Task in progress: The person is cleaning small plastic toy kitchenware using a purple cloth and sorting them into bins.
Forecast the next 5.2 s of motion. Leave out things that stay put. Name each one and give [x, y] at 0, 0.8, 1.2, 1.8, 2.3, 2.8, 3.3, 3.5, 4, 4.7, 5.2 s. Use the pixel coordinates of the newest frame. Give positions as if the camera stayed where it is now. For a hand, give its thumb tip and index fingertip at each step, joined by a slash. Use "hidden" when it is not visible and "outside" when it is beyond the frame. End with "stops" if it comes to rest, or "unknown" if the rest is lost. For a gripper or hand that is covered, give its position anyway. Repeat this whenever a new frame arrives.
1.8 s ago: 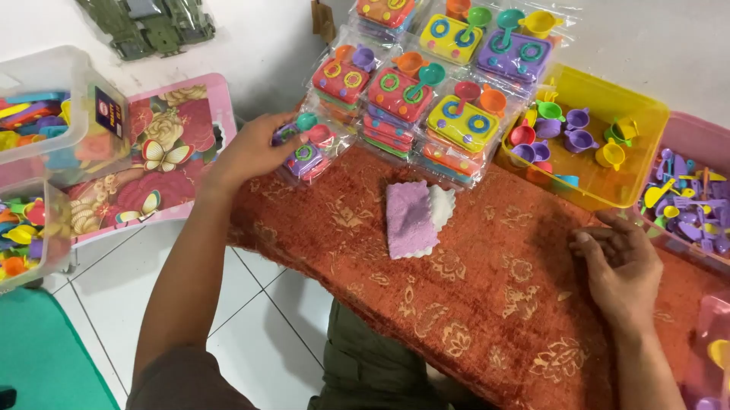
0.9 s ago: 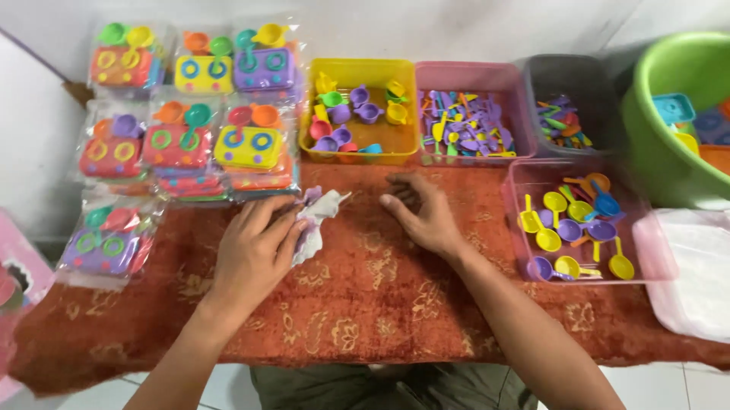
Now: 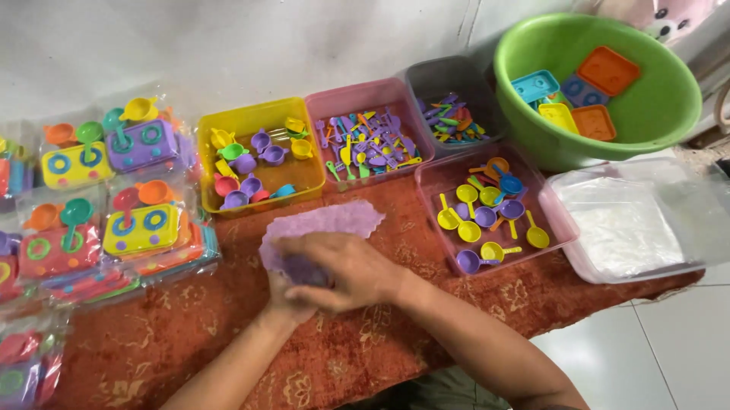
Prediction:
purple and white cloth: [317, 233] [326, 228] [329, 229] [332, 228] [333, 228] [305, 226] [255, 246] [253, 254] [263, 253] [276, 236] [268, 238]
yellow toy stove: [557, 117] [557, 117] [564, 114] [572, 118] [597, 70] [529, 76] [257, 258] [266, 239] [285, 234] [279, 244] [285, 236]
green toy stove: hidden hidden hidden [543, 83] [512, 76] stops
left hand: [291, 220]/[322, 231] [306, 212]/[329, 219] [307, 216]/[329, 219] [314, 217]/[335, 216] [314, 219]/[337, 214] [286, 222]/[311, 205] [240, 233]/[266, 226] [230, 234]/[255, 223] [239, 234]/[269, 224] [257, 221]/[278, 226] [278, 225]/[280, 231]
right hand: [293, 292]/[282, 245] [549, 112]/[567, 88] [549, 129]/[565, 95] [552, 115]/[552, 101] [581, 57]/[586, 58] [540, 57]/[549, 40] [260, 280]/[253, 252] [260, 259]/[261, 235] [276, 258]/[282, 226] [272, 266]/[266, 233] [275, 265]/[270, 202]

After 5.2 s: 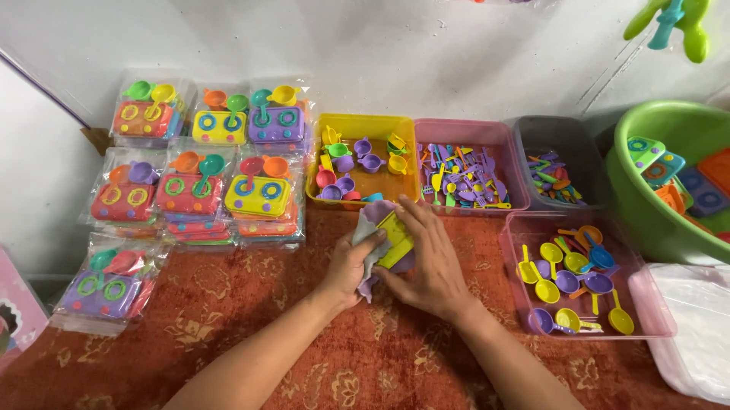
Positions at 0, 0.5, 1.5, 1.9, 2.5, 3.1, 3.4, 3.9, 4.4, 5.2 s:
purple and white cloth: [372, 237] [389, 235] [408, 223] [395, 232] [399, 227] [385, 233] [380, 227] [380, 234] [385, 236] [385, 241]
yellow toy stove: [395, 240] [407, 256] [402, 233] [387, 248] [377, 258] [357, 250] [359, 251] hidden hidden [353, 244]
left hand: [387, 229]/[384, 234] [406, 246]/[399, 238] [404, 249]/[408, 219] [395, 248]/[408, 224] [369, 233]/[395, 228] [366, 252]/[350, 219] [342, 211]/[372, 215] [361, 246]/[352, 219] [340, 214]/[369, 220] [326, 202]/[384, 217]
right hand: [375, 263]/[396, 206] [398, 258]/[403, 224] [406, 259]/[414, 211] [398, 250]/[392, 219] [388, 258]/[377, 230] [369, 279]/[367, 256] [380, 271]/[374, 240] [375, 273]/[359, 246] [361, 281]/[350, 247] [369, 283]/[353, 252]

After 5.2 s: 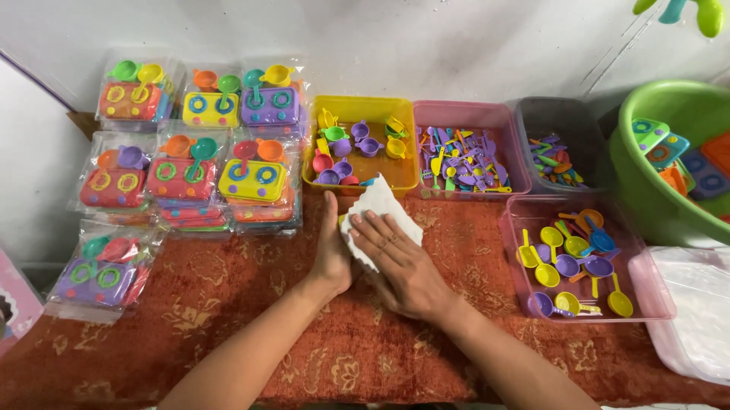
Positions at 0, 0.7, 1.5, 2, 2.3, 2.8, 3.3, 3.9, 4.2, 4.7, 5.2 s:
purple and white cloth: [380, 220] [369, 218] [372, 228] [371, 218] [366, 218] [368, 209] [372, 203] [378, 197] [390, 195] [391, 200] [391, 206]
yellow toy stove: [347, 223] [345, 218] [352, 226] [355, 219] [344, 215] [351, 221] [364, 235] [382, 237] [387, 219] stops
left hand: [319, 180]/[379, 194] [348, 223]/[332, 185] [329, 191]/[382, 200] [322, 193]/[366, 192] [313, 190]/[354, 178] [334, 203]/[355, 176] [338, 198]/[377, 187] [385, 220]/[400, 205] [395, 227]/[394, 187] [402, 227]/[393, 182] [404, 237]/[391, 192]
right hand: [364, 263]/[347, 231] [368, 260]/[348, 229] [370, 268]/[348, 238] [377, 247]/[358, 220] [377, 251]/[354, 225] [382, 235]/[366, 203] [380, 234]/[367, 197] [394, 225]/[385, 184] [406, 219]/[395, 187] [409, 219]/[394, 183] [409, 229]/[403, 188]

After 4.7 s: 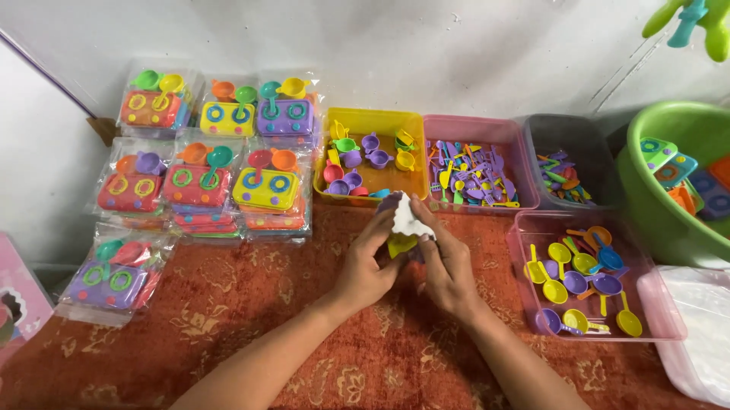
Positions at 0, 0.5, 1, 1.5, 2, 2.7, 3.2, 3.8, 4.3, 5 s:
purple and white cloth: [406, 220] [405, 226] [415, 221] [403, 225] [405, 222] [393, 229] [385, 232] [410, 231] [413, 225] [416, 221]
yellow toy stove: [400, 240] [398, 242] [399, 221] [375, 241] [378, 242] [362, 229] [357, 229] [394, 233] [386, 246] [383, 245]
left hand: [416, 247]/[409, 202] [418, 258]/[406, 212] [418, 257]/[406, 201] [373, 237]/[390, 212] [365, 228]/[386, 203] [351, 230]/[370, 211] [337, 206]/[374, 194] [394, 240]/[393, 195] [393, 236]/[402, 212] [396, 261]/[399, 209]
right hand: [424, 239]/[409, 203] [422, 249]/[417, 208] [433, 241]/[414, 211] [393, 261]/[380, 223] [396, 253]/[388, 213] [384, 267]/[369, 229] [374, 275]/[363, 237] [413, 251]/[408, 209] [398, 266]/[392, 225] [398, 255]/[391, 219]

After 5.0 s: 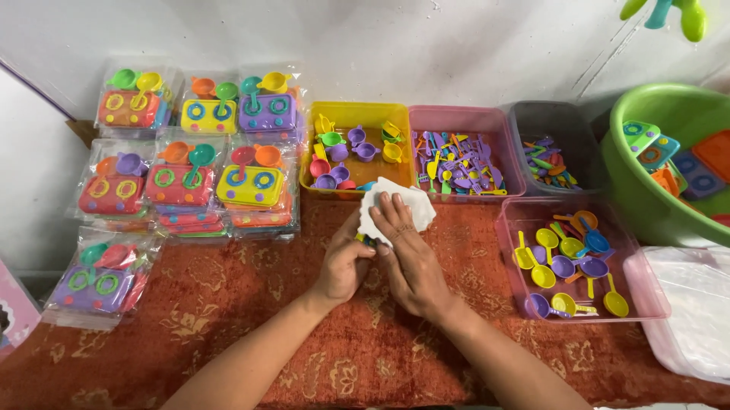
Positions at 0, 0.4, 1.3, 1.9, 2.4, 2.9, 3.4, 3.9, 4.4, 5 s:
purple and white cloth: [395, 210] [389, 226] [379, 226] [363, 228] [361, 236] [359, 240] [361, 238] [374, 230] [369, 225] [382, 223]
yellow toy stove: [364, 236] [369, 226] [359, 235] [338, 224] [345, 241] [346, 238] [348, 236] [350, 229] [350, 234] [364, 229]
left hand: [378, 250]/[379, 198] [368, 229]/[373, 186] [341, 216]/[367, 193] [305, 206]/[346, 183] [323, 208]/[368, 190] [328, 208]/[375, 194] [319, 206]/[363, 190] [309, 208]/[354, 185] [316, 208]/[362, 190] [362, 218]/[376, 194]
right hand: [379, 244]/[369, 208] [387, 235]/[387, 193] [381, 235]/[373, 203] [361, 261]/[346, 229] [360, 254]/[349, 225] [361, 261]/[345, 235] [369, 252]/[353, 223] [382, 237]/[369, 215] [369, 243]/[361, 210] [386, 236]/[376, 199]

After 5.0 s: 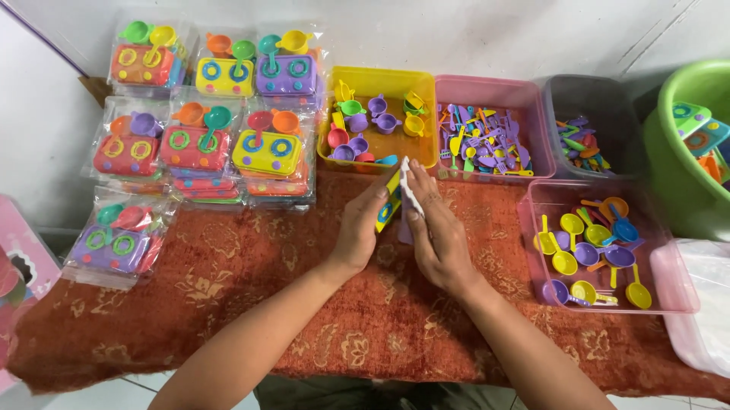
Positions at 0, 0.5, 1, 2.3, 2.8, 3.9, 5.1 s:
purple and white cloth: [408, 196] [396, 202] [395, 205] [439, 190] [409, 201] [399, 213] [402, 200]
yellow toy stove: [389, 200] [379, 206] hidden [379, 170] [399, 177] [388, 189] [395, 197]
left hand: [388, 189]/[403, 165] [370, 180]/[404, 165] [355, 175]/[404, 156] [376, 176]/[363, 164] [382, 184]/[396, 167] [367, 191]/[384, 157] [372, 194]/[392, 163]
right hand: [411, 209]/[404, 170] [395, 224]/[389, 188] [390, 232]/[390, 197] [443, 187]/[430, 194] [402, 209]/[402, 178] [401, 218]/[394, 240] [406, 214]/[385, 201]

